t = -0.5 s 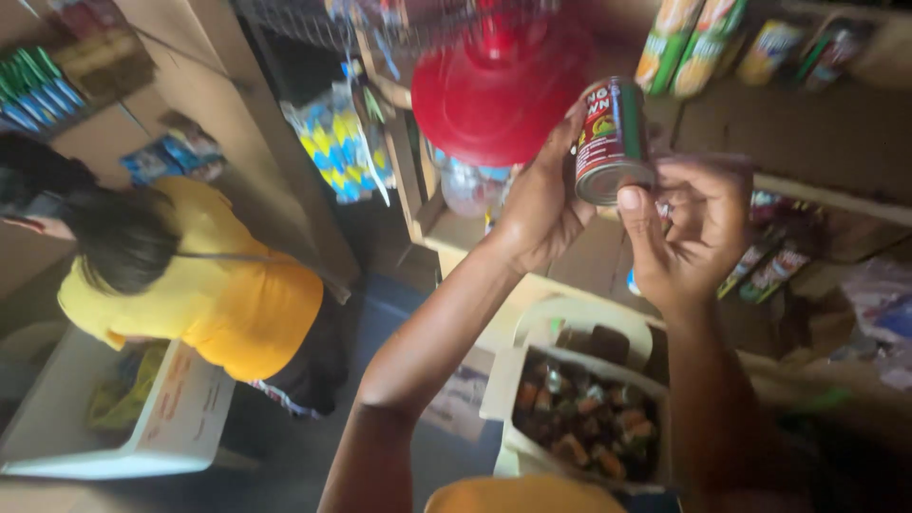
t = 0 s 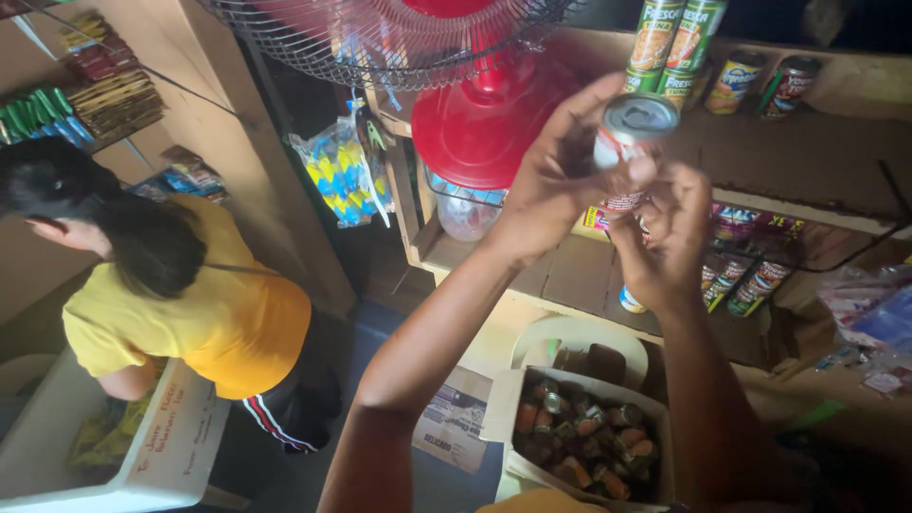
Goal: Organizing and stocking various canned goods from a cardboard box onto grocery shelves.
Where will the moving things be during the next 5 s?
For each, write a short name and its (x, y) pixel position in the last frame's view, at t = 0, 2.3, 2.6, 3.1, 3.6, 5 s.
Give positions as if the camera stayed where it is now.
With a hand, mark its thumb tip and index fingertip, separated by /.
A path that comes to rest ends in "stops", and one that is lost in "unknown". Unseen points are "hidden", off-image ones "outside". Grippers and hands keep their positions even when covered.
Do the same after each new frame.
red and green labeled can: hidden hidden hidden hidden (580, 471) (646, 263)
left hand: (628, 162)/(616, 90) (801, 177)/(796, 144) (655, 341)/(655, 325) (571, 478)/(564, 467) (569, 479)/(565, 479) (653, 276)/(644, 228)

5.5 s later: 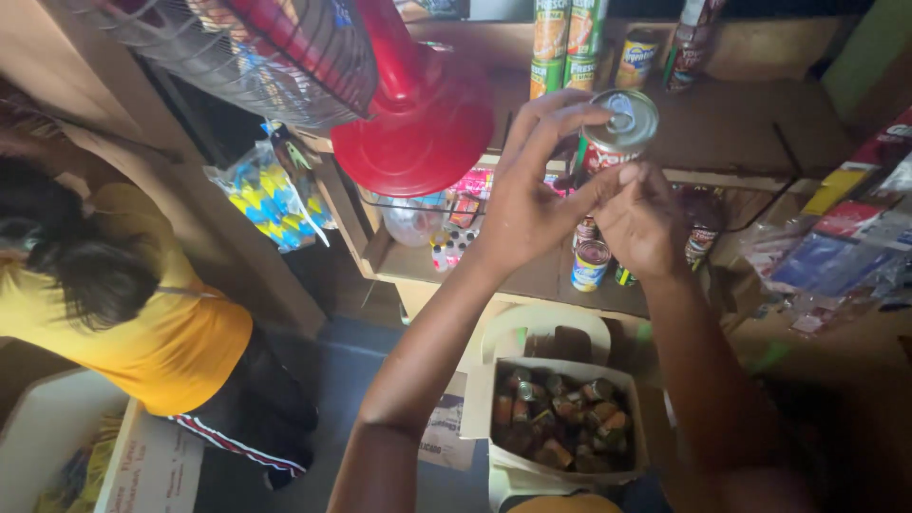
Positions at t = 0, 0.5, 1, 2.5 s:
red and green labeled can: (614, 140) (587, 133) (642, 136) (717, 98)
left hand: (623, 172)/(597, 116) (546, 111)/(579, 105) (657, 156)/(640, 89) (722, 95)/(721, 84)
right hand: (636, 183)/(622, 176) (601, 169)/(623, 120) (626, 188)/(648, 156) (726, 105)/(730, 82)

